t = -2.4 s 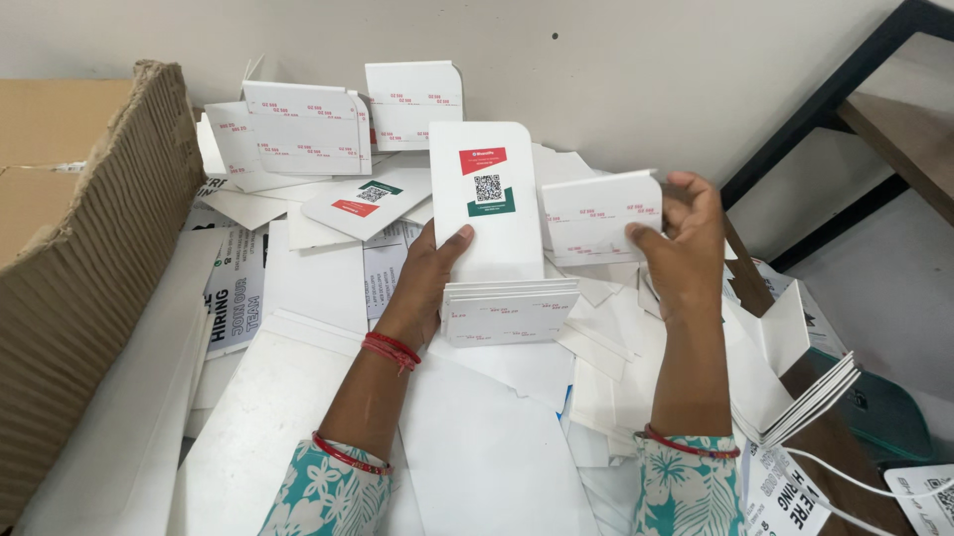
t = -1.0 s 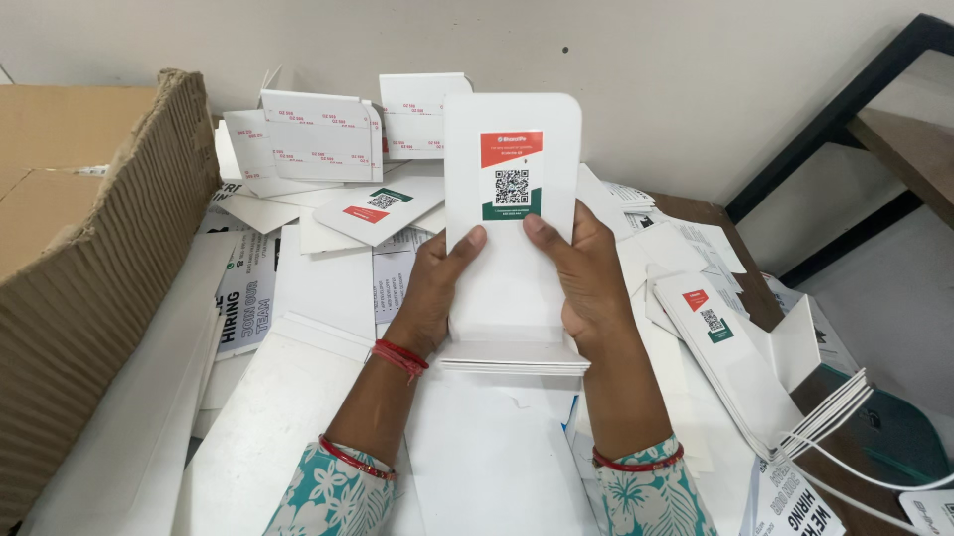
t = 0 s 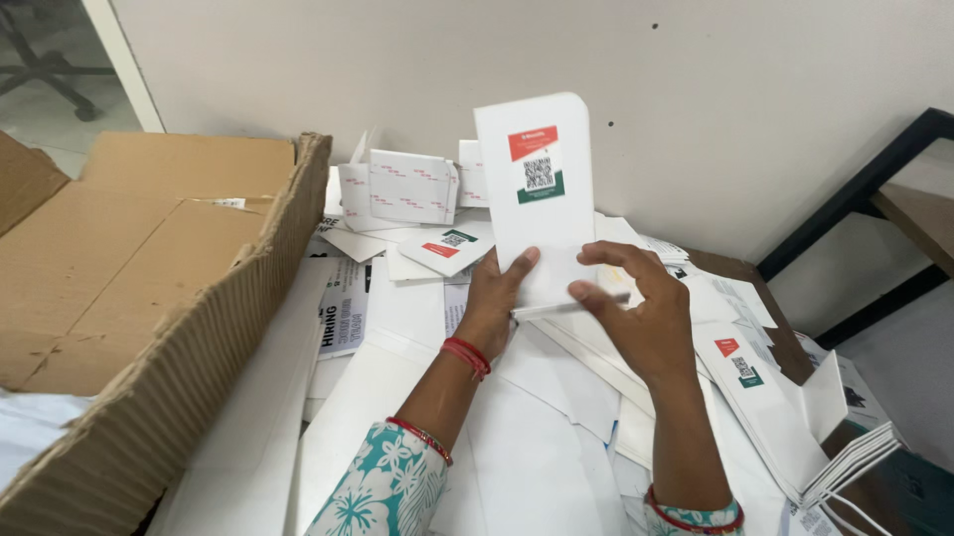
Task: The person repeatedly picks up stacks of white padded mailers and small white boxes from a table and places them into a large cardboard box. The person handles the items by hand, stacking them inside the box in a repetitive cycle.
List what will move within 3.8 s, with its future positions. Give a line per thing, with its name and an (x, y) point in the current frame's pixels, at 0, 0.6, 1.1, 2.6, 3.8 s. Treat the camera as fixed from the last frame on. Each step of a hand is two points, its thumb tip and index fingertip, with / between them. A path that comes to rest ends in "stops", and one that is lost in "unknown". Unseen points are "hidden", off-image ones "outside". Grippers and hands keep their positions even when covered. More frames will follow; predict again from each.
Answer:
stack of white QR code stands: (540, 211) (47, 87) outside hidden hidden
stack of white QR code stands: (757, 395) hidden hidden (754, 372) (765, 323)
left hand: (536, 248)/(537, 239) outside outside (707, 353)/(705, 340) (732, 367)/(717, 318)
right hand: (572, 287)/(595, 249) (135, 186)/(108, 132) outside (705, 352)/(756, 331) (771, 283)/(791, 257)

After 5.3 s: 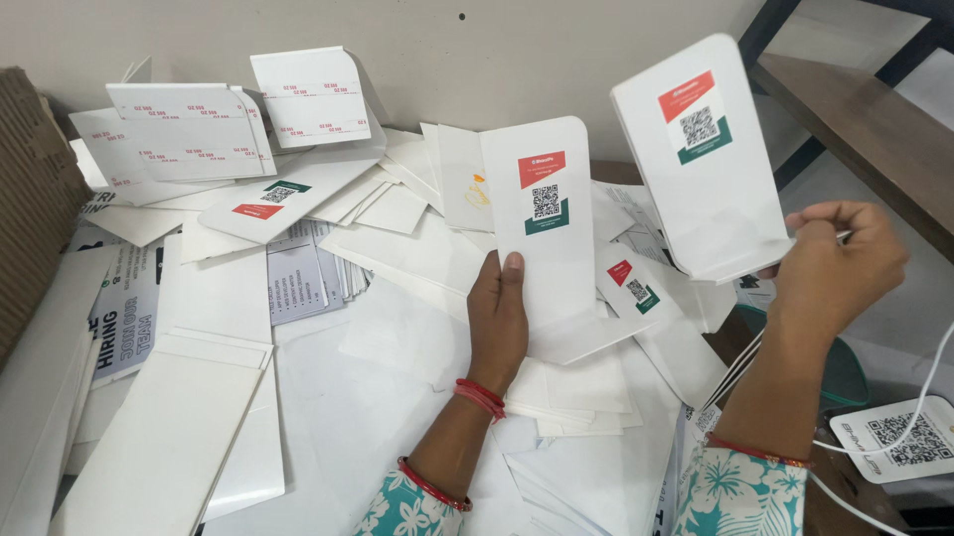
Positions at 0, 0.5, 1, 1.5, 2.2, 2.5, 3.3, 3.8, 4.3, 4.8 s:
stack of white QR code stands: (701, 164) (494, 226) (520, 259) (525, 263) (511, 263) (510, 222) (538, 252) (593, 234) (555, 239) (534, 217)
white QR code stand: (549, 238) (516, 188) hidden hidden hidden hidden hidden hidden hidden hidden
white QR code stand: (648, 305) (648, 303) (647, 301) (648, 284) (623, 170) (511, 293) (542, 244) hidden hidden hidden
left hand: (514, 254)/(530, 267) (443, 258)/(475, 240) (488, 244)/(489, 235) (488, 244)/(495, 241) (473, 252)/(481, 239) (502, 277)/(470, 250) (458, 229)/(483, 254) (513, 238)/(524, 219) (518, 242)/(503, 232) (490, 251)/(495, 261)
right hand: (813, 225)/(804, 210) (568, 231)/(580, 257) (685, 246)/(701, 233) (704, 265)/(715, 248) (692, 209)/(701, 199) (596, 245)/(641, 284) (599, 204)/(579, 208) (597, 220)/(591, 186) (546, 242)/(549, 210) (545, 250)/(592, 166)

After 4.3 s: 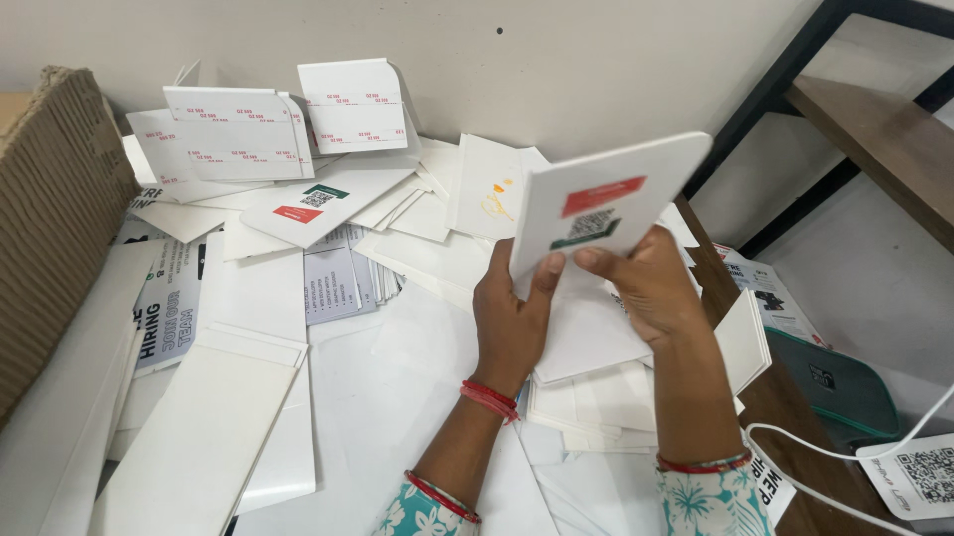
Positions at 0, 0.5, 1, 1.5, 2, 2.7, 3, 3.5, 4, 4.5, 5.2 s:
stack of white QR code stands: (593, 253) (572, 230) (197, 46) hidden hidden hidden hidden hidden hidden hidden hidden
white QR code stand: (638, 330) (638, 330) (638, 330) (638, 330) (638, 330) (638, 330) (638, 330) (638, 330) (638, 330) (643, 333) (624, 317)
left hand: (560, 254)/(541, 243) (527, 261)/(528, 271) (219, 153)/(269, 174) unknown
right hand: (584, 255)/(586, 224) (585, 263)/(638, 184) (268, 297)/(378, 109) unknown

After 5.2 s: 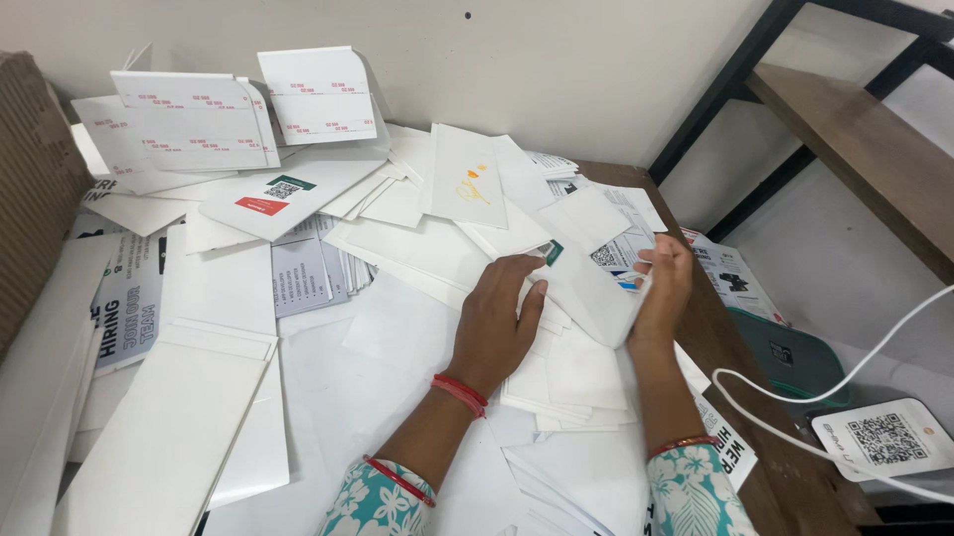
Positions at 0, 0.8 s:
white QR code stand: (593, 290) (559, 276)
right hand: (660, 246)/(655, 234) (613, 244)/(608, 249)

